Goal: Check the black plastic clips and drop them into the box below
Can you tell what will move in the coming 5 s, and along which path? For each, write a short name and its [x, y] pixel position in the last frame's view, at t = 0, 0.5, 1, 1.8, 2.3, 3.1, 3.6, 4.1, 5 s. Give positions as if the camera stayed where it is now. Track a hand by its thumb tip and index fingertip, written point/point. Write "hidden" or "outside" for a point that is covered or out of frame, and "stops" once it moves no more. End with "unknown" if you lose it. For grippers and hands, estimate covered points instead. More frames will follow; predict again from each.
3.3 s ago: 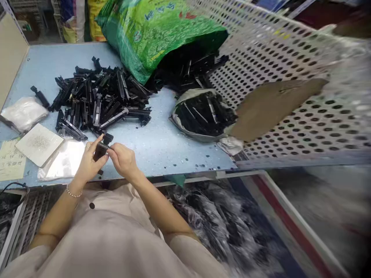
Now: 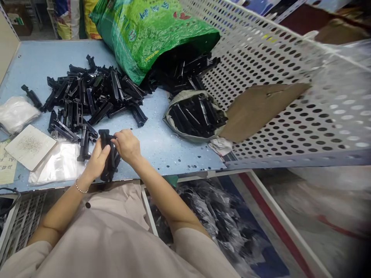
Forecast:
black plastic clip: [114, 164] [115, 158] [147, 153] stops
black plastic clip: [105, 171] [108, 167] [134, 146] stops
black plastic clip: [106, 148] [98, 146] [94, 153] hidden hidden [116, 163] [116, 152] [117, 153] [120, 160]
black plastic clip: [137, 114] [137, 114] [141, 117] [114, 152] [114, 145] [108, 151] [100, 149] [107, 163] [112, 168]
black plastic clip: [84, 143] [84, 143] [84, 143] [84, 143] [84, 143] [84, 143] [84, 143] [84, 143] [97, 149]
left hand: [107, 145]/[106, 133] [100, 141]/[98, 133] [98, 141]/[99, 140] [116, 154]/[110, 136] [117, 161]/[104, 131] [111, 162]/[104, 135] [103, 150]/[95, 130] [103, 157]/[101, 151] [99, 147]/[95, 133]
right hand: [111, 138]/[111, 136] [105, 160]/[106, 163] [147, 122]/[146, 121] [120, 143]/[120, 142] [122, 130]/[120, 144] [115, 142]/[116, 144] [106, 167]/[111, 169] [115, 155]/[113, 150] [107, 146]/[109, 144]

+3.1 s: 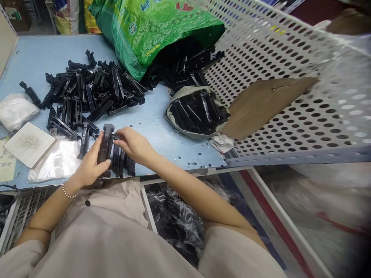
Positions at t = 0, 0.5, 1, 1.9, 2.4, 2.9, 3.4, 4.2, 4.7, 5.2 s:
black plastic clip: [114, 161] [115, 150] [116, 151] [118, 157] [117, 150] [124, 146] stops
black plastic clip: [106, 148] [99, 146] [106, 160] [110, 165] stops
black plastic clip: [85, 140] [85, 140] [85, 140] [96, 146] [94, 150] [108, 145] [111, 141] [132, 154] [121, 162] [137, 159]
small clear plastic bag: hidden hidden hidden hidden hidden hidden [85, 156] [107, 149] [103, 146] [117, 141]
left hand: [109, 160]/[103, 132] [102, 148]/[93, 127] [102, 154]/[100, 149] [97, 145]/[94, 131] [97, 151]/[92, 139] [100, 150]/[103, 144] [93, 153]/[91, 154] [100, 150]/[104, 138] [102, 151]/[102, 134] [101, 151]/[110, 148]
right hand: [113, 139]/[115, 142] [104, 165]/[109, 166] [114, 152]/[112, 148] [106, 144]/[107, 141] [116, 152]/[117, 149] [112, 163]/[111, 152] [113, 153]/[108, 151] [130, 166]/[123, 165] [127, 169]/[123, 166] [144, 170]/[137, 169]

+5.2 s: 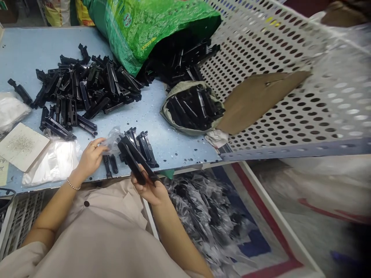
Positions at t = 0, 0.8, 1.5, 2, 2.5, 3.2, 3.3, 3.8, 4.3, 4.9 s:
black plastic clip: [110, 164] [110, 164] [110, 164] [110, 164] [68, 157] [78, 159] [81, 157] [180, 163] hidden hidden
black plastic clip: [136, 160] [124, 151] hidden hidden hidden hidden hidden hidden hidden hidden
small clear plastic bag: [114, 141] [123, 141] hidden hidden hidden hidden hidden hidden hidden hidden
small clear plastic bag: hidden hidden [61, 160] [61, 160] [59, 164] [72, 154] [78, 153] [194, 152] hidden hidden
small clear plastic bag: hidden hidden hidden hidden hidden hidden hidden [59, 158] [70, 158] [89, 155]
left hand: [98, 152]/[108, 148] [113, 160]/[117, 147] [72, 159]/[66, 155] [60, 156]/[59, 157] [69, 163]/[63, 163] [74, 177]/[77, 166] [76, 178]/[78, 166] [83, 156]/[79, 151] [81, 153]/[80, 154] [87, 156]/[82, 156]
right hand: [142, 170]/[135, 169] [128, 158]/[130, 150] unknown

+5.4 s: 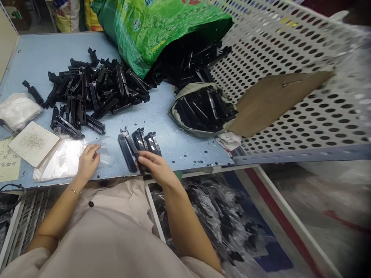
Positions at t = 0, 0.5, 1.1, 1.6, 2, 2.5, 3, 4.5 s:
black plastic clip: [140, 142] [140, 142] [140, 142] [140, 142] [130, 150] [94, 150] [109, 168] [239, 214]
black plastic clip: [129, 151] [115, 154] [205, 185] hidden hidden hidden hidden hidden
small clear plastic bag: [103, 154] [111, 145] [215, 173] hidden hidden hidden hidden hidden
small clear plastic bag: hidden hidden [66, 157] [70, 158] [69, 159] [75, 159] [95, 155] [248, 218]
left hand: [99, 153]/[102, 145] [99, 160]/[100, 147] [96, 167]/[98, 160] [74, 156]/[71, 158] [69, 158]/[64, 156] [77, 161]/[75, 161] [92, 162]/[97, 151] [119, 157]/[124, 145]
right hand: [133, 157]/[131, 158] [121, 159]/[123, 150] [214, 175]/[208, 177] [200, 161]/[195, 157] [130, 141]/[124, 143] [94, 151]/[93, 154] [109, 167]/[106, 161] [242, 200]/[248, 204]

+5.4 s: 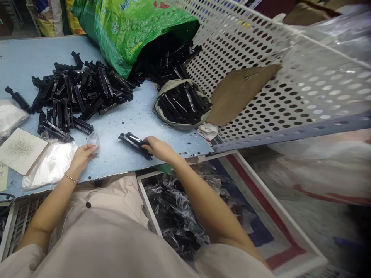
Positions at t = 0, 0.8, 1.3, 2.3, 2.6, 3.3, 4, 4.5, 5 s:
black plastic clip: [136, 145] [118, 140] [111, 142] [124, 142] [134, 143] [128, 150] [172, 190] hidden hidden
small clear plastic bag: [93, 143] [107, 142] [105, 154] [105, 154] [111, 151] [128, 144] [175, 188] hidden hidden
black plastic clip: [83, 126] [83, 126] [83, 126] [83, 126] [83, 126] [83, 126] [83, 126] [84, 127] [87, 146]
left hand: [97, 147]/[95, 148] [107, 150]/[104, 150] [105, 151]/[98, 150] [91, 147]/[93, 148] [94, 149]/[104, 140] [119, 165]/[123, 152] [113, 164]/[117, 153] [87, 135]/[88, 123] [85, 140]/[78, 134]
right hand: [142, 146]/[143, 145] [117, 146]/[114, 148] [114, 149]/[111, 150] [125, 149]/[122, 151] [134, 150]/[131, 149] [131, 157]/[134, 152] [180, 187]/[183, 193] [127, 131]/[124, 129] [96, 149]/[95, 150]

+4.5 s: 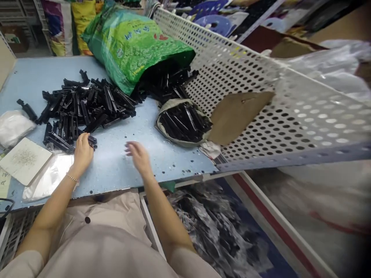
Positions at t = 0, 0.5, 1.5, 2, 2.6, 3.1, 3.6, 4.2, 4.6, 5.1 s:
black plastic clip: [88, 140] [90, 159] [106, 172] [105, 169] [105, 169] [105, 169] [105, 169] [105, 163] [112, 171] [112, 171]
black plastic clip: [96, 124] [96, 124] [102, 137] [95, 161] [92, 165] [99, 169] [99, 176] [101, 171] [106, 172] [106, 172]
black plastic clip: hidden hidden hidden hidden [116, 122] [117, 126] [97, 155] [88, 158] [96, 171] [97, 175]
black plastic clip: hidden hidden hidden hidden hidden hidden [94, 136] [94, 136] [95, 137] [91, 153]
left hand: [90, 147]/[92, 136] [88, 153]/[82, 146] [104, 166]/[102, 163] [98, 153]/[99, 149] [93, 155]/[91, 157] [100, 151]/[96, 140] [97, 150]/[101, 150] [88, 152]/[88, 147] [92, 166]/[92, 164] [99, 155]/[100, 151]
right hand: [130, 146]/[127, 144] [99, 162]/[97, 163] [109, 140]/[106, 135] [100, 152]/[100, 149] [101, 149]/[101, 151] [119, 125]/[119, 121] [105, 142]/[106, 144] [95, 164]/[99, 169] [106, 138]/[106, 136] [103, 151]/[104, 149]

